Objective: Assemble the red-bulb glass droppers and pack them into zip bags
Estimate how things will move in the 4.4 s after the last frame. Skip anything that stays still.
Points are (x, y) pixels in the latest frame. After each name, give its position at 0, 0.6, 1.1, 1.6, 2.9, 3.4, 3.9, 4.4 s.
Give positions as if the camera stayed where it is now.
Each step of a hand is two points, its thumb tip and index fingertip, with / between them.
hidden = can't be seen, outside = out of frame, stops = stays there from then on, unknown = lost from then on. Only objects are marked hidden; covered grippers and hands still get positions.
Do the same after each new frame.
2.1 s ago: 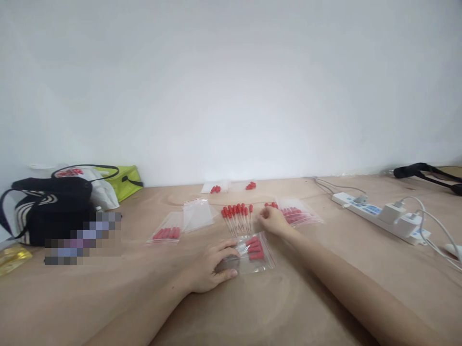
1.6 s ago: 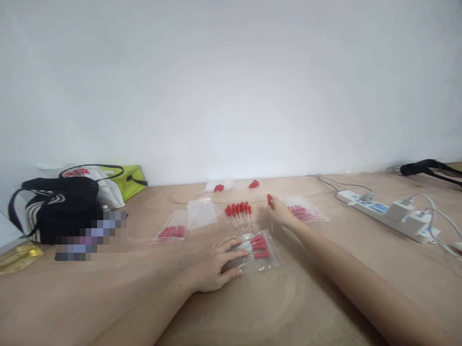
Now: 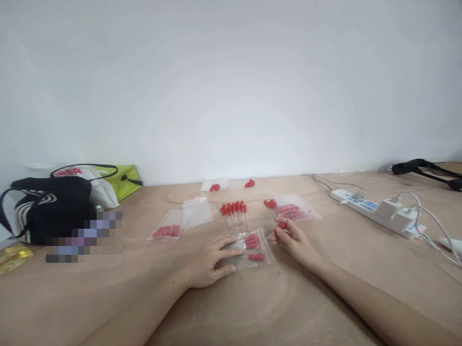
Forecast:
clear zip bag of droppers: (250, 250) (249, 249) (251, 250) (253, 247) (167, 227) stops
clear zip bag: (197, 211) (197, 211) (197, 211) (197, 211) (197, 211) (197, 211) (198, 210) (247, 243)
red-bulb glass dropper: (277, 230) (256, 249) hidden hidden hidden hidden hidden hidden
left hand: (234, 269)/(244, 254) (235, 269)/(243, 246) (235, 270)/(243, 246) (233, 268)/(242, 245) (165, 228)/(171, 226) (205, 226)/(203, 221) (200, 219)/(205, 218) (229, 259)/(238, 265)
right hand: (277, 228)/(274, 221) (265, 250)/(266, 251) (265, 232)/(272, 245) (260, 236)/(269, 241) (270, 232)/(273, 221) (270, 233)/(273, 222) (269, 235)/(272, 223) (269, 230)/(272, 243)

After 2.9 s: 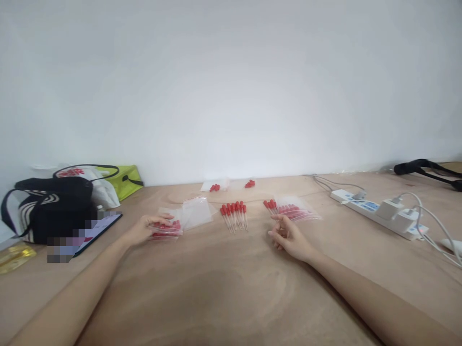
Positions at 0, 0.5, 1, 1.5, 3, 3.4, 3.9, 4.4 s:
clear zip bag: (197, 211) (197, 211) (197, 210) (245, 243) hidden (257, 254) stops
left hand: (165, 228)/(171, 226) (204, 226)/(203, 221) (200, 220)/(204, 218) (228, 260)/(237, 265) unknown
right hand: (269, 232)/(272, 221) (269, 234)/(272, 223) (268, 236)/(271, 223) (267, 230)/(271, 244) (270, 213)/(271, 213) (271, 211)/(281, 213) (271, 209)/(279, 215) (277, 211)/(280, 204)

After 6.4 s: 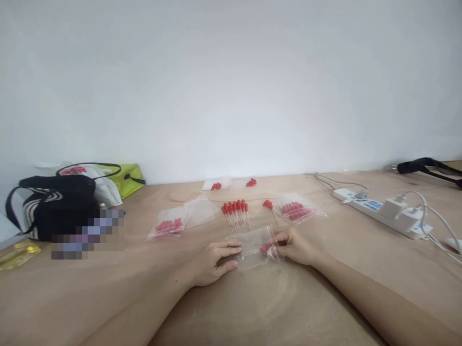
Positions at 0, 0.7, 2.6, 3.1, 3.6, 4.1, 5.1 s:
red-bulb glass dropper: (272, 210) (273, 209) (256, 244) (256, 244) (256, 244) hidden hidden
red-bulb glass dropper: hidden hidden (274, 206) (290, 219) (275, 233) (265, 241) hidden
right hand: (268, 254)/(262, 253) (275, 209)/(275, 204) (273, 209)/(275, 197) (287, 217)/(291, 209) (274, 233)/(278, 231) (274, 238)/(268, 234) (271, 210)/(269, 211)

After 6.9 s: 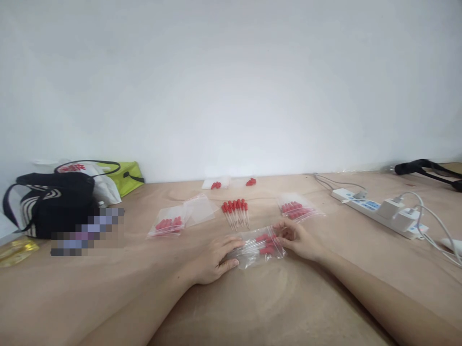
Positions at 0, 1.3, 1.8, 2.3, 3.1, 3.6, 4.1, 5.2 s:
red-bulb glass dropper: (246, 210) (246, 210) (253, 207) (262, 211) (289, 220) (287, 223) (273, 235) hidden
left hand: (237, 263)/(247, 246) (235, 265)/(248, 255) (234, 267)/(248, 257) (235, 266)/(248, 256) (235, 265)/(248, 251) (235, 264)/(248, 250) (236, 265)/(246, 244) (235, 265)/(247, 249)
right hand: (274, 241)/(273, 233) (249, 213)/(253, 208) (248, 215)/(251, 210) (262, 217)/(266, 201) (282, 223)/(291, 207) (282, 221)/(290, 214) (275, 231)/(281, 229) (267, 235)/(274, 241)

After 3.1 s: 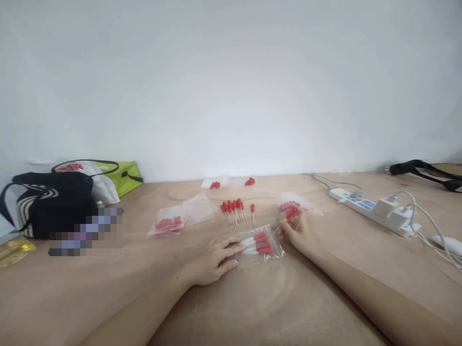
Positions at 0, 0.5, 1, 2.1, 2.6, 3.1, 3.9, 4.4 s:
clear zip bag: (257, 245) (257, 244) (257, 244) (258, 245) (263, 247) (285, 206) (281, 208) (281, 208)
clear zip bag: (198, 208) (198, 208) (198, 208) (198, 208) (198, 208) (198, 207) (202, 232) (224, 264)
red-bulb glass dropper: (287, 219) (285, 222) (272, 233) hidden hidden hidden hidden hidden
red-bulb glass dropper: (253, 213) (253, 213) (253, 213) (253, 213) (253, 213) (253, 213) (252, 212) (268, 214)
left hand: (234, 263)/(247, 249) (235, 263)/(247, 248) (236, 263)/(246, 243) (235, 263)/(247, 247) (234, 257)/(244, 245) (211, 220)/(211, 214) (212, 250)/(216, 240) (207, 284)/(222, 279)
right hand: (280, 221)/(290, 206) (280, 220)/(288, 213) (273, 230)/(279, 228) (265, 234)/(273, 240) (272, 232)/(273, 236) (285, 206)/(286, 203) (252, 214)/(252, 211) (265, 215)/(271, 199)

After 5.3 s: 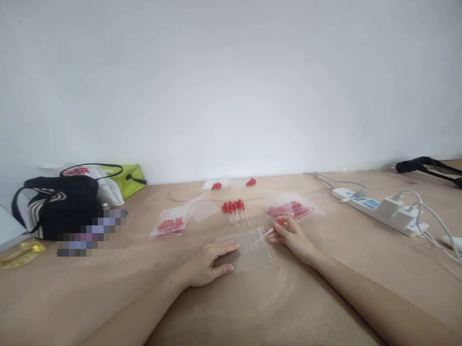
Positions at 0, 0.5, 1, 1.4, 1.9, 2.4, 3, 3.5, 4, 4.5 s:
red-bulb glass dropper: (274, 228) (265, 243) (263, 240) (259, 243) (257, 250) (255, 257) stops
red-bulb glass dropper: hidden hidden hidden hidden hidden (243, 211) (247, 208) (256, 211) (291, 217) (293, 220)
left hand: (233, 269)/(242, 247) (233, 268)/(243, 244) (232, 269)/(240, 244) (232, 269)/(241, 245) (232, 269)/(241, 252) (232, 269)/(240, 260) (232, 269)/(240, 260) (232, 269)/(239, 259) (234, 268)/(242, 259) (233, 270)/(241, 248)
right hand: (272, 223)/(278, 222) (272, 251)/(275, 244) (266, 244)/(271, 240) (263, 244)/(267, 241) (269, 249)/(265, 244) (270, 226)/(270, 229) (244, 214)/(244, 215) (255, 214)/(257, 217) (286, 218)/(298, 202) (291, 216)/(300, 211)

